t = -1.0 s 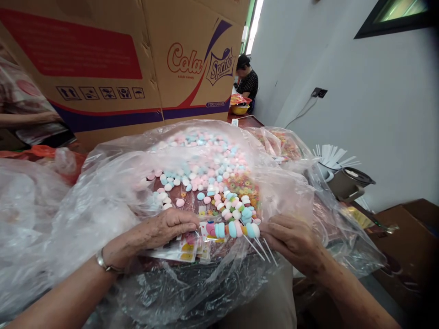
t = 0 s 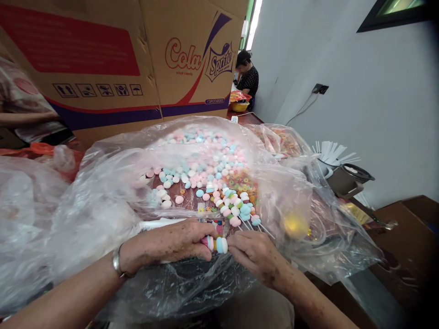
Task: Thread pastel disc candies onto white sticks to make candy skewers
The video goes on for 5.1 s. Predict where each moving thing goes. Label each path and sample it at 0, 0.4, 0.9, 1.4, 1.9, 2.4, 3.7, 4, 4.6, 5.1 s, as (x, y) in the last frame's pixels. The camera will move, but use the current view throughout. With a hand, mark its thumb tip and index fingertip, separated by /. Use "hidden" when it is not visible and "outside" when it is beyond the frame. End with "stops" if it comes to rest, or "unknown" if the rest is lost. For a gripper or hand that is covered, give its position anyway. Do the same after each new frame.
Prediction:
pastel candy skewer: (211, 244) (218, 226) (194, 231) (197, 228) (194, 216) (186, 228) (184, 292) (183, 285) (191, 289) (190, 258)
clear printed candy wrapper: (201, 243) (196, 215) (168, 217) (187, 213) (189, 206) (180, 228) (176, 303) (174, 296) (186, 292) (188, 260)
left hand: (213, 256)/(218, 251) (220, 256)/(230, 242) (180, 203)/(175, 197) (207, 210)/(200, 209) (211, 211)/(207, 210) (164, 223)/(159, 196) (214, 260)/(218, 261) (214, 258)/(213, 280) (223, 273)/(212, 287) (209, 254)/(206, 269)
right hand: (231, 244)/(230, 254) (233, 235)/(228, 244) (217, 245)/(213, 254) (205, 240)/(206, 258) (212, 237)/(205, 247) (226, 236)/(220, 245) (205, 259)/(204, 252) (214, 249)/(213, 266) (222, 274)/(218, 273) (324, 212)/(329, 198)

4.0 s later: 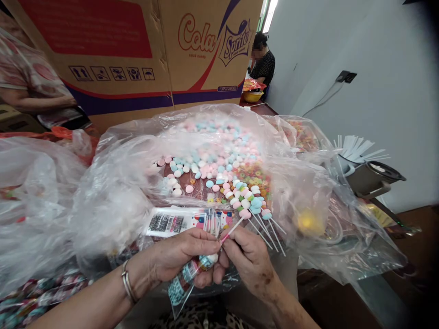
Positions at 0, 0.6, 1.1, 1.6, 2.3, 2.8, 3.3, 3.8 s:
pastel candy skewer: (194, 270) (202, 274) (201, 246) (210, 255) (211, 256) (223, 256) (215, 254) (202, 261)
clear printed candy wrapper: (186, 280) (197, 276) (199, 247) (208, 256) (209, 257) (219, 264) (212, 262) (193, 263)
gold twist tie: hidden hidden hidden hidden hidden (262, 230) (232, 226) hidden
left hand: (226, 247)/(223, 268) (234, 263)/(222, 274) (221, 243)/(216, 257) (229, 244)/(216, 259) (231, 244)/(218, 255) (243, 232)/(233, 241) (234, 222)/(225, 228) (231, 263)/(233, 264)
right hand: (225, 238)/(223, 255) (232, 263)/(228, 261) (348, 210)/(354, 195) (291, 219)/(278, 211) (316, 219)/(305, 208) (272, 216)/(266, 220) (233, 227)/(232, 241) (226, 252)/(224, 256)

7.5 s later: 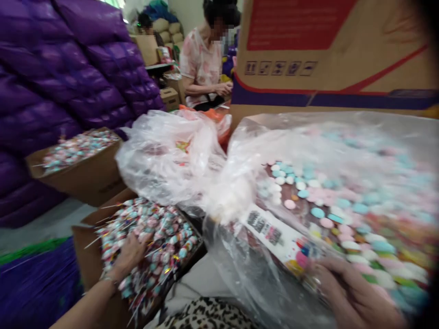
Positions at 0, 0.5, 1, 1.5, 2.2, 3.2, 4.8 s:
pastel candy skewer: hidden hidden hidden hidden outside (407, 280) (385, 298)
clear printed candy wrapper: (274, 238) (274, 238) (283, 233) (327, 261) (338, 279) (311, 249) (310, 274)

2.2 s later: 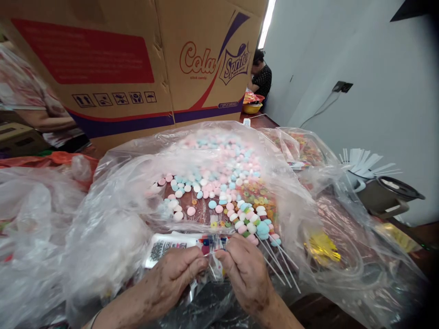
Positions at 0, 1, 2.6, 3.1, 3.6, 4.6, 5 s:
pastel candy skewer: (256, 220) (256, 222) (231, 260) (232, 262) (227, 270) (224, 263) (222, 269)
clear printed candy wrapper: (204, 272) (198, 252) (187, 287) (189, 291) (199, 284) (196, 269) (196, 267)
left hand: (205, 260)/(195, 280) (197, 249)/(196, 264) (218, 283)/(214, 284) (223, 289)/(222, 276) (227, 293)/(233, 270) (213, 300)/(211, 276) unknown
right hand: (224, 249)/(230, 273) (274, 237)/(270, 233) (263, 248)/(252, 249) (259, 252)/(253, 258) (254, 263)/(250, 272) (257, 258)/(249, 258) (253, 260)/(252, 276)

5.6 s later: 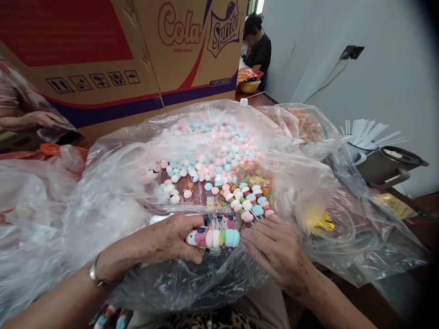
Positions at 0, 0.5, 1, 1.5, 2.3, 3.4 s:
pastel candy skewer: (214, 239) (209, 245) (207, 243) (206, 239) (207, 245) (200, 259)
clear printed candy wrapper: (191, 239) (206, 246) (205, 244) (206, 239) (205, 249) (195, 265)
left hand: (204, 266)/(209, 243) (223, 272)/(223, 251) (217, 267)/(216, 248) (228, 258)/(218, 246) (224, 209)/(217, 229) (231, 233)/(220, 247)
right hand: (250, 235)/(242, 242) (231, 238)/(229, 248) (228, 236)/(229, 249) (226, 227)/(225, 230) (217, 228)/(221, 228) (242, 225)/(233, 221)

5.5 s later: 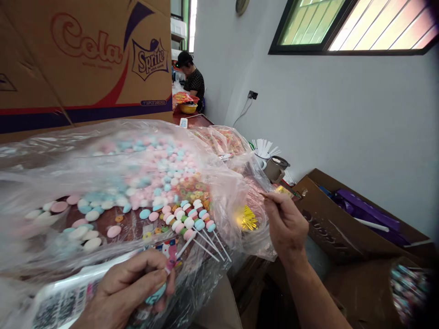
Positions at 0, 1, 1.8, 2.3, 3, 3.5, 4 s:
pastel candy skewer: (151, 297) (135, 308) (149, 251) (156, 222) (98, 254) hidden hidden
clear printed candy wrapper: (147, 304) (121, 322) (145, 251) (156, 218) (98, 250) hidden hidden
clear printed candy wrapper: hidden hidden hidden hidden hidden (90, 294) (70, 300)
clear plastic bag of gold ties: (252, 201) (259, 209) stops
left hand: (174, 267)/(168, 286) (170, 272)/(172, 271) (159, 293)/(166, 291) (134, 230)/(151, 242) (81, 278)/(96, 256) unknown
right hand: (265, 201)/(259, 196) (167, 277)/(162, 274) (168, 281)/(171, 293) (162, 234)/(158, 251) (118, 286)/(116, 300) (131, 260)/(123, 265) (126, 250)/(115, 263)

